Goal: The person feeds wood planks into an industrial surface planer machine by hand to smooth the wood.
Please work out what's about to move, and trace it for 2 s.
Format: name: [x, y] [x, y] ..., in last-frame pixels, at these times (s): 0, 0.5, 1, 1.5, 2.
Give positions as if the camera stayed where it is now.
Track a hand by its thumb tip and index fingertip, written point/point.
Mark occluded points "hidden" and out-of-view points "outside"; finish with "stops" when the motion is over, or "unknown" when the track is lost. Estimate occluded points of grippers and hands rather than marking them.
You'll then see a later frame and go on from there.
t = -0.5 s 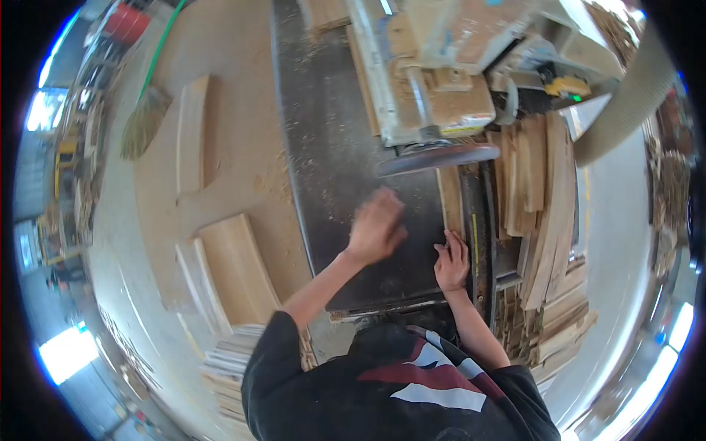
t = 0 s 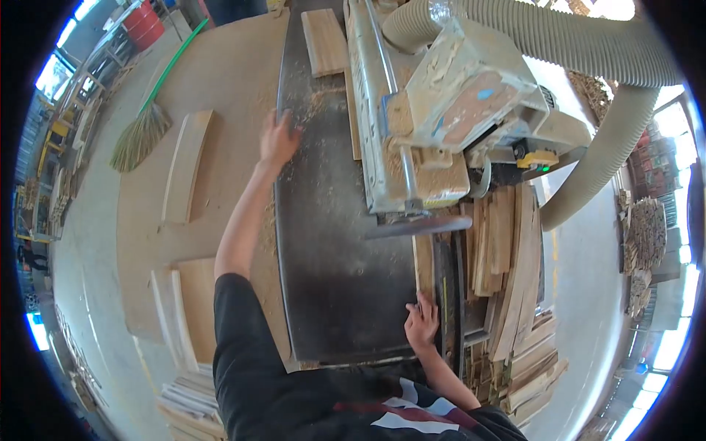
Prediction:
wide light wooden plank: [324, 42] [324, 21] [308, 21] [309, 23] [286, 88]
left hand: [296, 130]/[286, 110] [332, 56]/[329, 43] [309, 46]/[306, 38] [316, 49]/[305, 46] [292, 144]/[275, 131]

